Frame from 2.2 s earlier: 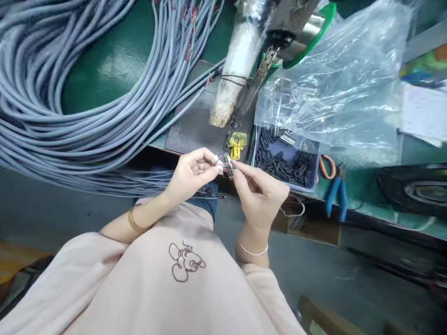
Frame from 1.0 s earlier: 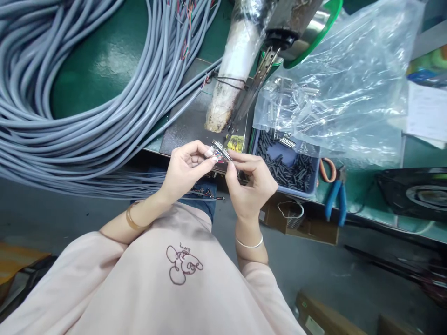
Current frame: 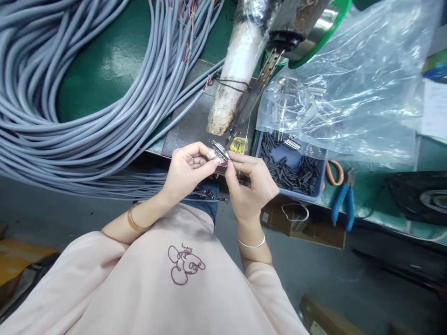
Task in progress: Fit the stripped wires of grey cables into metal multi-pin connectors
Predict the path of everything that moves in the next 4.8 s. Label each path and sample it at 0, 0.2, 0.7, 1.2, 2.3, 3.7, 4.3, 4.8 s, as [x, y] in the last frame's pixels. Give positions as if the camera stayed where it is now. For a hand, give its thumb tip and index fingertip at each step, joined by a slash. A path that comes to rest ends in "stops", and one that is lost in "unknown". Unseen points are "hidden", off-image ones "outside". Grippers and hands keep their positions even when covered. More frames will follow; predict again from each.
grey cable with stripped wires: [200, 161] [200, 160] [200, 160] [209, 171] [201, 160] [192, 183] [198, 172] [200, 163]
metal multi-pin connector: [220, 152] [220, 151] [221, 151] [224, 163] [224, 148] [215, 175] [218, 167] [222, 154]
left hand: [225, 164]/[213, 162] [222, 162]/[212, 160] [224, 160]/[211, 159] [208, 176]/[211, 165] [221, 156]/[212, 156] [212, 187]/[208, 186] [221, 175]/[203, 170] [218, 163]/[210, 163]
right hand: [227, 162]/[225, 169] [228, 161]/[227, 169] [225, 163]/[225, 171] [274, 181]/[294, 173] [228, 162]/[230, 169] [239, 179]/[237, 181] [264, 185]/[271, 179] [228, 168]/[225, 175]

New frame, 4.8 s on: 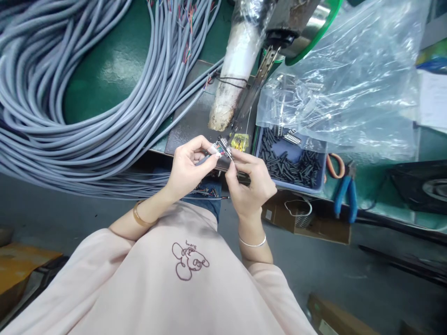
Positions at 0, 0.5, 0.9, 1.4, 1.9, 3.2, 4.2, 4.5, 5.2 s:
grey cable with stripped wires: [203, 159] [205, 156] [203, 158] [203, 156] [204, 163] [210, 183] [210, 187] [207, 189] [206, 184]
metal multi-pin connector: [225, 149] [228, 142] [225, 146] [226, 141] [227, 151] [239, 182] [227, 185] [221, 188] [228, 178]
left hand: [221, 158]/[213, 159] [222, 152]/[215, 154] [222, 154]/[214, 157] [218, 152]/[217, 155] [218, 161]/[217, 166] [234, 190]/[226, 187] [222, 195]/[221, 186] [225, 201]/[222, 186] [225, 195]/[214, 190]
right hand: [231, 163]/[229, 170] [231, 157]/[229, 164] [230, 160]/[230, 168] [229, 155]/[228, 159] [234, 159]/[232, 162] [291, 150]/[295, 158] [232, 179]/[232, 188] [222, 183]/[221, 183] [233, 176]/[230, 170]

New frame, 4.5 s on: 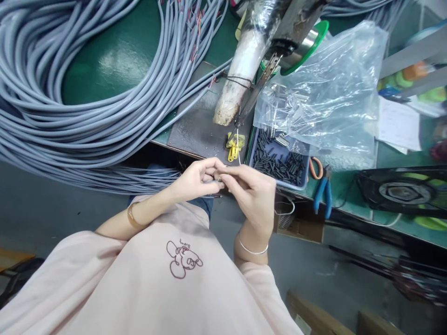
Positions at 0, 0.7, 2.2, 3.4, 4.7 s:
grey cable with stripped wires: [208, 180] [210, 173] [205, 150] [208, 143] [207, 142]
metal multi-pin connector: [222, 179] [230, 168] [224, 145] [228, 141] [225, 137]
left hand: [226, 190]/[223, 177] [229, 183]/[217, 179] [224, 154]/[210, 151] [226, 151]/[213, 145] [223, 149]/[213, 144]
right hand: [224, 173]/[222, 174] [234, 167]/[231, 162] [231, 159]/[234, 165] [243, 152]/[239, 153] [232, 149]/[232, 154]

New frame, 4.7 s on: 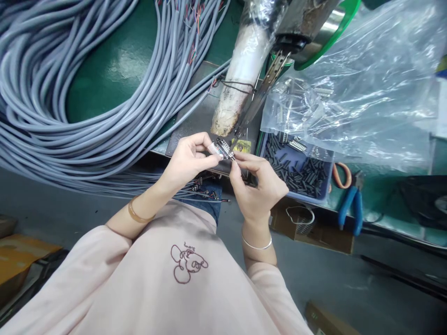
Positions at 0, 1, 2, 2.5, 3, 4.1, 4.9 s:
grey cable with stripped wires: [205, 154] [205, 160] [198, 200] [186, 191] hidden hidden hidden
metal multi-pin connector: [224, 148] [226, 149] [213, 202] [197, 195] hidden hidden hidden
grey cable with stripped wires: [194, 107] [194, 107] [194, 107] [194, 107] [191, 102] [203, 176] [208, 178]
metal multi-pin connector: [298, 145] [298, 145] [298, 145] [298, 145] [313, 154] [252, 172] [254, 171]
thin solder wire: hidden hidden hidden [280, 165] hidden [258, 140] [262, 143]
left hand: [222, 161]/[211, 156] [219, 159]/[215, 160] [203, 204]/[203, 212] [195, 196]/[190, 199] [196, 111]/[193, 106] [221, 179]/[210, 175] [222, 184]/[219, 170]

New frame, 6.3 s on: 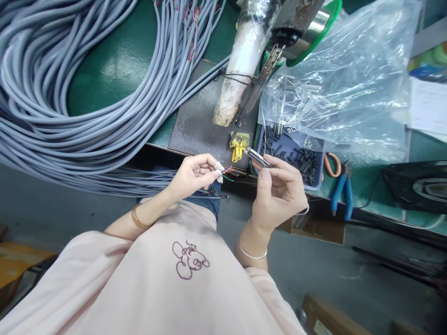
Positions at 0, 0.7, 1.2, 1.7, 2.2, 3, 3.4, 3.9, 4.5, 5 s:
grey cable with stripped wires: [209, 173] [208, 176] [208, 177] [207, 181] [210, 181] [208, 174] [203, 161] [209, 151] [212, 145] [212, 147]
metal multi-pin connector: [258, 158] [254, 162] [254, 163] [247, 163] [227, 166] [226, 158] [230, 161] [233, 148] stops
left hand: [230, 176]/[217, 173] [222, 172]/[215, 173] [227, 182]/[217, 177] [224, 180]/[213, 179] [223, 184]/[217, 181] [223, 176]/[215, 178] [221, 161]/[208, 165] [231, 146]/[215, 151] stops
right hand: [261, 169]/[260, 172] [254, 172]/[255, 177] [258, 173]/[261, 177] [245, 172]/[244, 173] [227, 178]/[223, 178] [228, 172]/[225, 176] [233, 172]/[234, 175] [235, 163]/[235, 169] [236, 158]/[235, 163] [236, 159]/[234, 164]

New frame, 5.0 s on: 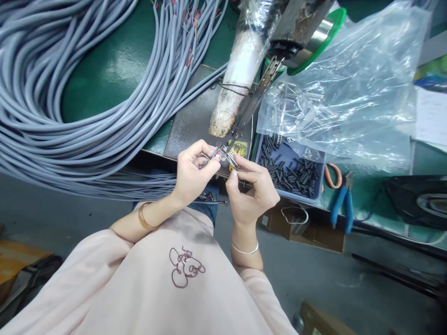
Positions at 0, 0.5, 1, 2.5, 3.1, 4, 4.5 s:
grey cable with stripped wires: [206, 160] [205, 159] [206, 159] [204, 163] [204, 174] [205, 193] [203, 190]
metal multi-pin connector: [230, 158] [230, 158] [231, 158] [228, 156] [227, 172] [221, 195] [217, 196]
left hand: [225, 159]/[211, 162] [224, 158]/[213, 160] [223, 158]/[213, 161] [222, 160]/[211, 163] [220, 181]/[216, 175] [219, 201]/[223, 195] [219, 194]/[215, 198]
right hand: [232, 171]/[230, 177] [231, 169]/[229, 174] [231, 167]/[229, 172] [230, 167]/[228, 176] [233, 173]/[236, 181] [226, 188]/[219, 187] [232, 181]/[220, 183]

